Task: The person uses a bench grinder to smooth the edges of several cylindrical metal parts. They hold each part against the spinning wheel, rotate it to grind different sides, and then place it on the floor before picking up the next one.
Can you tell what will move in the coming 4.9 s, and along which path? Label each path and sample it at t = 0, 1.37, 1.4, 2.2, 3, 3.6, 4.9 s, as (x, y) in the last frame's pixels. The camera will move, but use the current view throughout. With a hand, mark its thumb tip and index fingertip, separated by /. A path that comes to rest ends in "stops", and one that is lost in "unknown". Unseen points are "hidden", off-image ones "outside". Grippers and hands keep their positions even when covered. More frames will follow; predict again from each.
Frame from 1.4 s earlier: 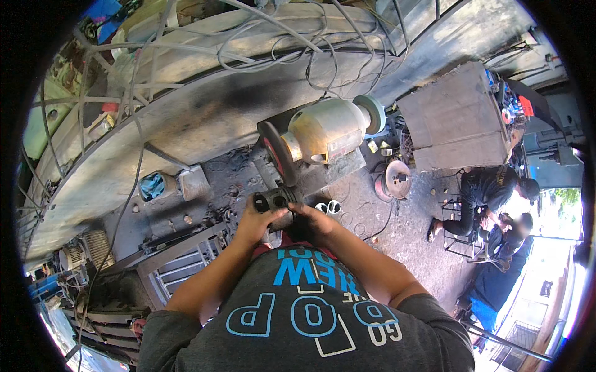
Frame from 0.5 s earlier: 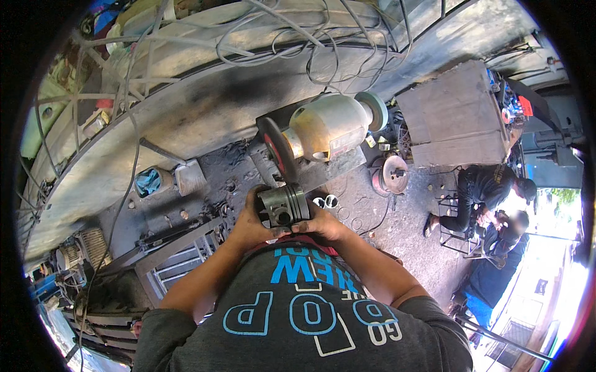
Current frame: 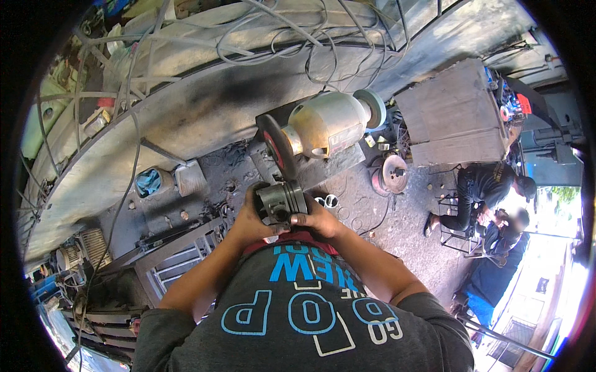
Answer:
left hand: (287, 228)/(266, 185) (291, 225)/(275, 184) (290, 222)/(274, 185) (282, 229)/(264, 185) (288, 218)/(272, 183) (285, 229)/(271, 179) (281, 212)/(266, 188)
right hand: (292, 215)/(281, 199) (297, 216)/(290, 201) (296, 213)/(288, 203) (286, 222)/(279, 201) (299, 202)/(278, 208) (293, 217)/(282, 201) (290, 190)/(272, 204)

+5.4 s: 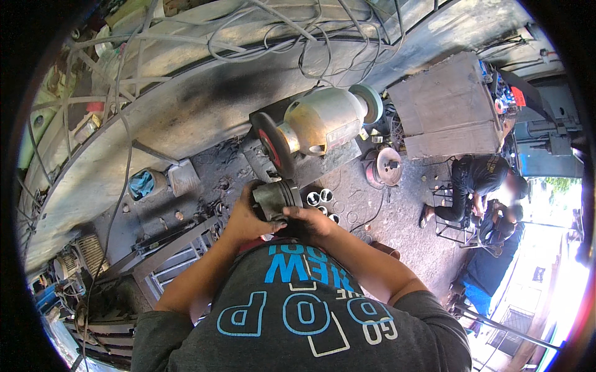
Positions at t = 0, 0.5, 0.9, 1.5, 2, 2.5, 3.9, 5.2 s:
right hand: (288, 208)/(271, 208) (286, 201)/(271, 208) (288, 225)/(276, 202) (287, 228)/(284, 194) (292, 223)/(278, 206) (289, 224)/(276, 209) (297, 226)/(281, 203) (291, 218)/(275, 199)

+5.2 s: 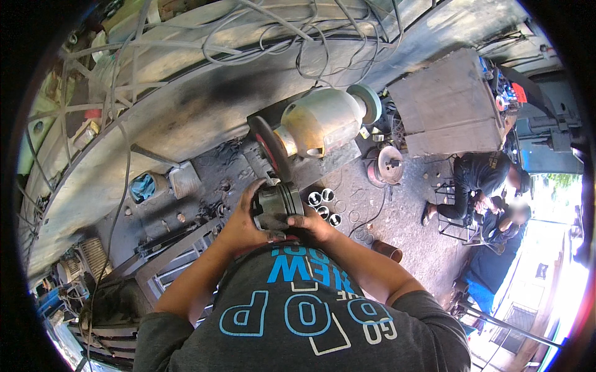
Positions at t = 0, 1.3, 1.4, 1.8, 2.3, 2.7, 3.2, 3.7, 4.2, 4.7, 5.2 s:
left hand: (280, 239)/(263, 182) (282, 228)/(265, 187) (281, 217)/(268, 187) (285, 223)/(271, 185) (282, 225)/(265, 187) (282, 221)/(265, 181) (280, 236)/(261, 183) (277, 219)/(264, 184) (280, 206)/(276, 191) stops
right hand: (290, 221)/(274, 202) (292, 220)/(279, 205) (291, 210)/(278, 210) (297, 214)/(282, 208) (293, 216)/(278, 205) (289, 202)/(270, 209) (285, 219)/(271, 213) (285, 230)/(282, 200) (290, 216)/(278, 209) (290, 213)/(279, 207) (286, 198)/(273, 211)

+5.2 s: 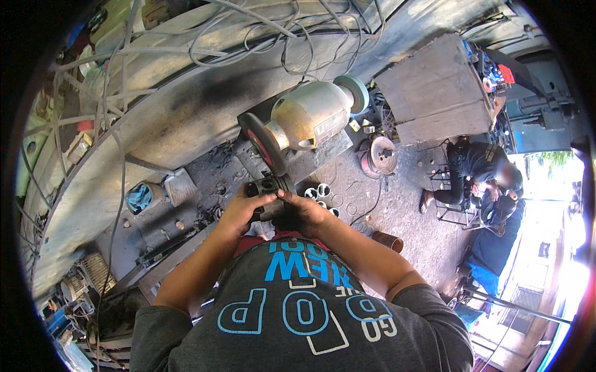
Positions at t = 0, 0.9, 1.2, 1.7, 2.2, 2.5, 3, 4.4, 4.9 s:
grooved metal piston: (270, 196) (275, 197) (272, 199) (271, 202) (272, 204) (276, 201) (277, 207) (292, 191) (284, 191)
left hand: (274, 202)/(269, 184) (272, 210)/(266, 183) (270, 196)/(275, 188) (267, 201)/(267, 189) (266, 201)/(267, 191) (282, 227)/(259, 187) (285, 236)/(260, 188) (299, 219)/(284, 183) (294, 215)/(276, 186)
right hand: (282, 192)/(270, 207) (281, 215)/(281, 190) (284, 200)/(270, 200) (282, 203)/(270, 199) (280, 200)/(269, 202) (292, 224)/(278, 203) (294, 232)/(280, 199) (290, 211)/(311, 190) (285, 205)/(282, 183)

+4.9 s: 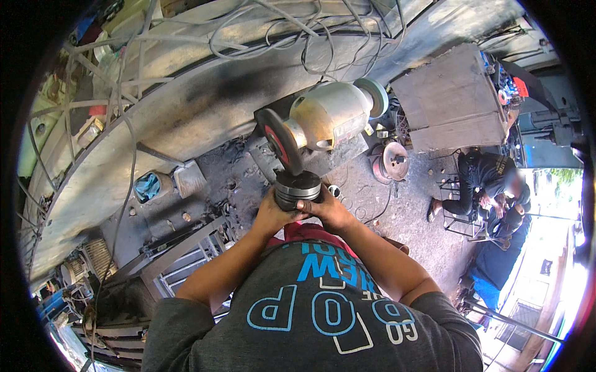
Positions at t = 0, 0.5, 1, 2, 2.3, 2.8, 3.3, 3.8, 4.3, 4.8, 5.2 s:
grooved metal piston: (298, 190) (294, 191) (297, 196) (294, 197) (291, 197) (300, 193) (295, 195) (293, 194) (299, 212) (288, 201) (291, 194)
left hand: (306, 215)/(289, 184) (304, 215)/(286, 185) (305, 221)/(287, 190) (308, 226)/(277, 191) (304, 224)/(270, 190) (305, 218)/(290, 179) (305, 225)/(287, 183) (305, 222)/(284, 181) (306, 239)/(284, 191) (291, 231)/(279, 183) (298, 220)/(282, 180)
right hand: (299, 205)/(296, 182) (293, 205)/(290, 184) (296, 216)/(297, 185) (323, 189)/(286, 191) (318, 183)/(280, 185) (320, 184)/(289, 185) (318, 183)/(284, 185) (313, 182)/(280, 187) (320, 190)/(289, 195) (303, 187)/(277, 189) (305, 181)/(279, 184)

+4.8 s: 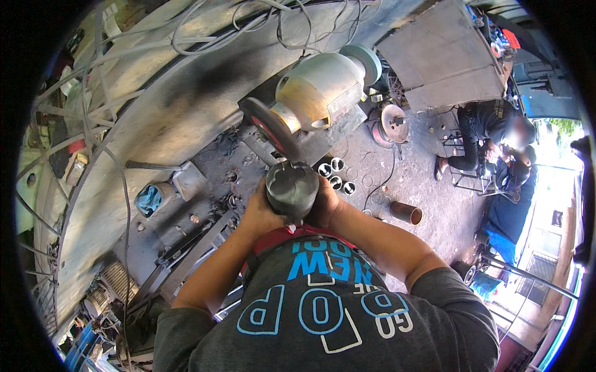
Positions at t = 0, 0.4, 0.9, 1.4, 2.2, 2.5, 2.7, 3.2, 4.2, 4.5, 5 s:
grooved metal piston: (292, 190) (294, 182) (293, 184) (277, 179) (280, 174) (276, 173) (282, 172) (274, 201) (280, 185) (278, 184) (290, 182)
left hand: (300, 220)/(279, 172) (305, 208)/(281, 169) (307, 210)/(278, 171) (294, 198)/(267, 172) (298, 189)/(269, 169) (294, 187)/(265, 168) (299, 185)/(269, 166) (295, 222)/(255, 187) (288, 212)/(267, 171) (290, 208)/(266, 172) (299, 208)/(275, 171)
right hand: (304, 172)/(278, 178) (306, 165)/(279, 173) (304, 167)/(276, 176) (288, 163)/(262, 178) (292, 169)/(268, 170) (284, 166)/(262, 169) (291, 168)/(269, 169) (285, 184)/(263, 186) (289, 164)/(262, 174) (284, 166)/(259, 176) (293, 165)/(270, 176)

